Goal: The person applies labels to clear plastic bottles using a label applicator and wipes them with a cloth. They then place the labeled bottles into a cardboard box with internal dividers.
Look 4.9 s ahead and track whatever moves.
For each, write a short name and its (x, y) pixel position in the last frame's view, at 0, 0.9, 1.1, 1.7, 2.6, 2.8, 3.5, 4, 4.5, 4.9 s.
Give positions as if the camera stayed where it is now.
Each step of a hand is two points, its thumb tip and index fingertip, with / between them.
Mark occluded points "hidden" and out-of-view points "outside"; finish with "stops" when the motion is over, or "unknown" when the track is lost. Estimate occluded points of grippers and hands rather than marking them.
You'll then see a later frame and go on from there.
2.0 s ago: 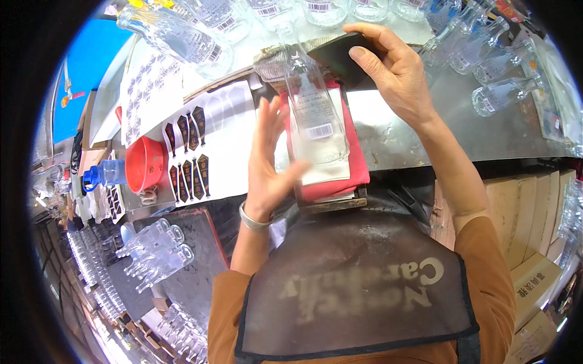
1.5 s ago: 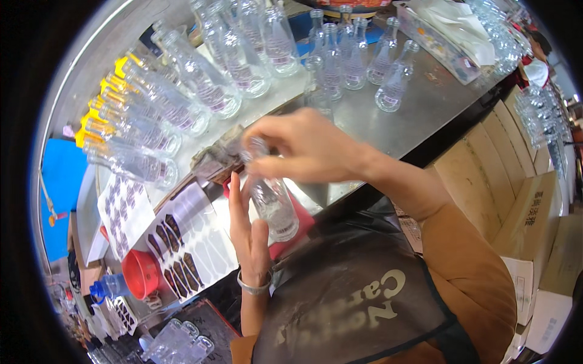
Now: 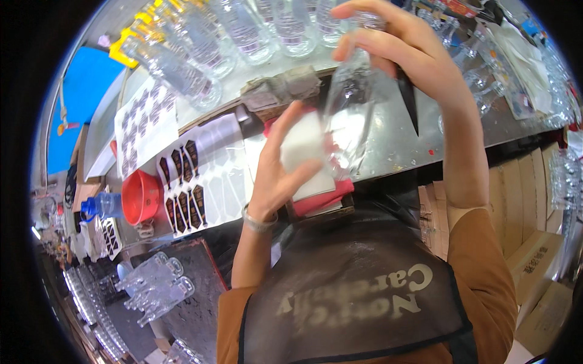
clear bottle: (351, 105) (301, 133) (301, 132) (310, 131) (308, 131) (308, 133) (310, 125) (303, 137) (300, 130) (297, 128)
black squeegee card: (407, 96) (359, 192) (359, 196) (373, 189) (375, 204) (375, 207) (374, 191) (368, 193) (362, 195) (367, 188)
black tie-shaped label: (192, 156) (192, 156) (192, 156) (190, 149) (240, 183) stops
left hand: (319, 160)/(296, 107) (303, 159)/(272, 126) (308, 160)/(278, 128) (219, 155)/(189, 151) (309, 203)/(287, 159) (312, 201)/(292, 163) (330, 189)/(324, 184) (312, 182)/(281, 140) (316, 183)/(284, 141) (319, 185)/(278, 142)
right hand: (351, 41)/(334, 17) (332, 156)/(328, 137) (328, 167)/(326, 142) (350, 146)/(342, 133) (335, 179)/(327, 127) (336, 175)/(325, 122) (334, 162)/(324, 107) (334, 175)/(327, 129) (328, 164)/(325, 142) (330, 158)/(326, 137)

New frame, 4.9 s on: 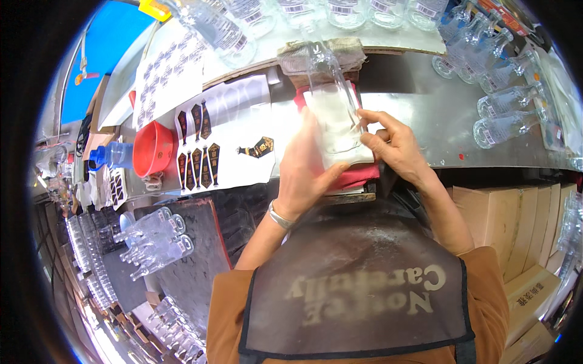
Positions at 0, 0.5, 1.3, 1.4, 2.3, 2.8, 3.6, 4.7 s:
black squeegee card: (392, 177) (398, 171) (404, 171) (408, 170) (392, 154) (381, 167) stops
black tie-shaped label: (259, 147) (261, 152) (252, 163) (254, 172) (338, 107) stops
left hand: (344, 164)/(310, 111) (276, 177)/(267, 159) (261, 183)/(262, 178) (245, 175)/(249, 172) (340, 151)/(339, 139) (334, 113)/(329, 74) (333, 109)/(323, 65) (332, 129)/(311, 90)
right hand: (360, 138)/(359, 115) (382, 121)/(375, 108) (390, 125)/(384, 115) (394, 124)/(388, 114) (366, 107)/(360, 96) (346, 132)/(351, 91) (347, 128)/(351, 92) (347, 125)/(352, 102)

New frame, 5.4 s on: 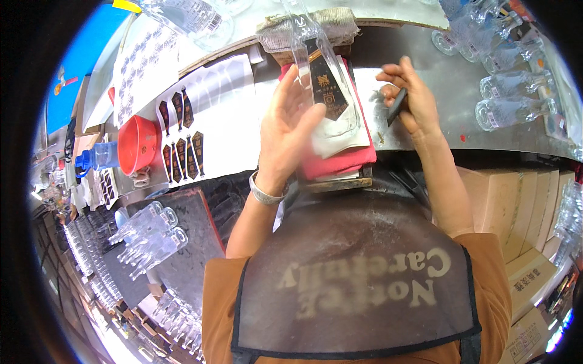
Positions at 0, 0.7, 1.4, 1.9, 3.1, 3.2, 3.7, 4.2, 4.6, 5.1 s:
clear bottle: (323, 82) (323, 84) (315, 70) (321, 78) (322, 76) (323, 76) (324, 80) (326, 84) (326, 86) (320, 77)
black squeegee card: (396, 106) (303, 12) (344, 47) (367, 72) (361, 53) (343, 39) (327, 12) (304, 5) (330, 51) (363, 83)
black tie-shaped label: (325, 86) (325, 88) (322, 72) (326, 90) (326, 88) (326, 88) (327, 90) (328, 90) (328, 92) (325, 87)
left hand: (322, 109)/(294, 68) (327, 110)/(295, 69) (251, 94)/(262, 77) (294, 39)/(301, 56) (291, 42)/(309, 48) (292, 41)/(310, 48) (293, 44)/(309, 51) (269, 45)/(305, 47) (263, 49)/(303, 55) (322, 120)/(277, 63)
right hand: (402, 60)/(382, 66) (308, 7)/outside (327, 141)/(313, 135) (377, 63)/(361, 49) (362, 25)/(349, 20) (349, 30)/(340, 14) (332, 8)/outside (313, 5)/outside (339, 48)/(327, 33) (375, 95)/(354, 78)

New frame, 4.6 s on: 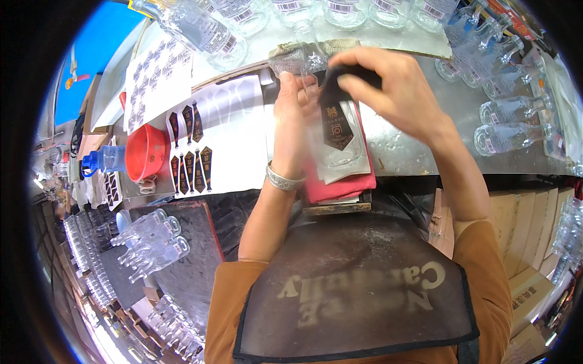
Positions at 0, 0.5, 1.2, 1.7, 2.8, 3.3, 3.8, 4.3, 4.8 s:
black squeegee card: (339, 84) (368, 117) (325, 100) (372, 80) (396, 125) (372, 90) (336, 59) (357, 116) (372, 172)
left hand: (276, 75)/(312, 82) (327, 147)/(288, 90) (347, 170)/(291, 110) (349, 174)/(291, 109) (313, 61)/(311, 85) (304, 65)/(320, 84) (294, 70)/(322, 72) (272, 99)/(282, 87) (306, 128)/(286, 99)
right hand: (347, 81)/(337, 65) (378, 128)/(360, 113) (334, 99)/(323, 88) (355, 88)/(344, 72) (402, 116)/(395, 108) (381, 83)/(374, 66) (343, 60)/(328, 36) (340, 167)/(317, 161) (377, 170)/(361, 159)

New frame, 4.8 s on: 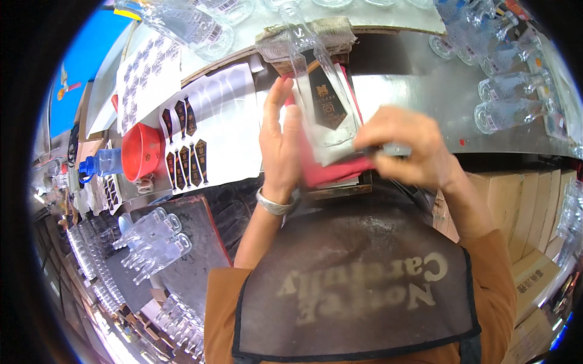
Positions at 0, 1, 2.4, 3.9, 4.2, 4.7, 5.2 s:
black squeegee card: (372, 150) (346, 160) (400, 160) (389, 165) (374, 145) (371, 149) (370, 149)
black tie-shaped label: (325, 98) (329, 99) (335, 85) hidden hidden hidden hidden
transparent barcode label: hidden hidden (162, 79) (323, 89) stops
left hand: (298, 108)/(277, 80) (325, 146)/(286, 93) (192, 85)/(166, 79) (318, 105)/(310, 65) (314, 104)/(307, 66) unknown
right hand: (377, 148)/(359, 136) (367, 157)/(350, 143) (384, 118)/(385, 99) (365, 127)/(359, 89) (344, 97)/(344, 75) (338, 105)/(342, 82) (340, 106)/(340, 80)

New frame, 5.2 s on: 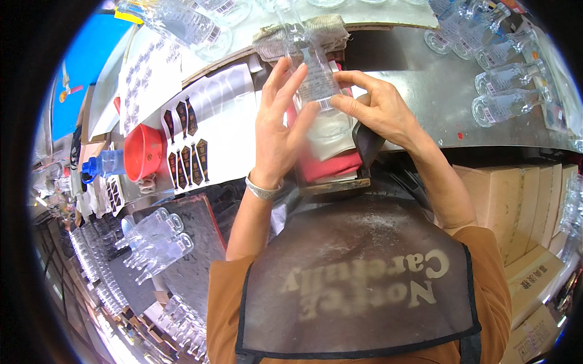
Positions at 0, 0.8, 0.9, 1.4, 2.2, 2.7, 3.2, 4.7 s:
clear bottle: (318, 84) (316, 81) (318, 85) (318, 80) (311, 71) (312, 88) (322, 102) (308, 61)
black squeegee card: (366, 144) (348, 85) (342, 57) (324, 80) (291, 125) (352, 56) (289, 82) hidden
transparent barcode label: (319, 87) (316, 85) (321, 91) (324, 89) (314, 80) (309, 94) (326, 106) hidden
left hand: (315, 106)/(306, 69) (314, 108)/(306, 69) (315, 108)/(305, 68) (339, 142)/(274, 85) (329, 145)/(272, 91) (318, 147)/(275, 92) (334, 143)/(269, 89) (329, 143)/(288, 96)
right hand: (335, 102)/(335, 77) (356, 71)/(347, 58) (347, 54)/(341, 38) (329, 149)/(320, 140) (323, 104)/(312, 97) (358, 81)/(350, 64) (305, 75)/(293, 59) (306, 118)/(305, 110)

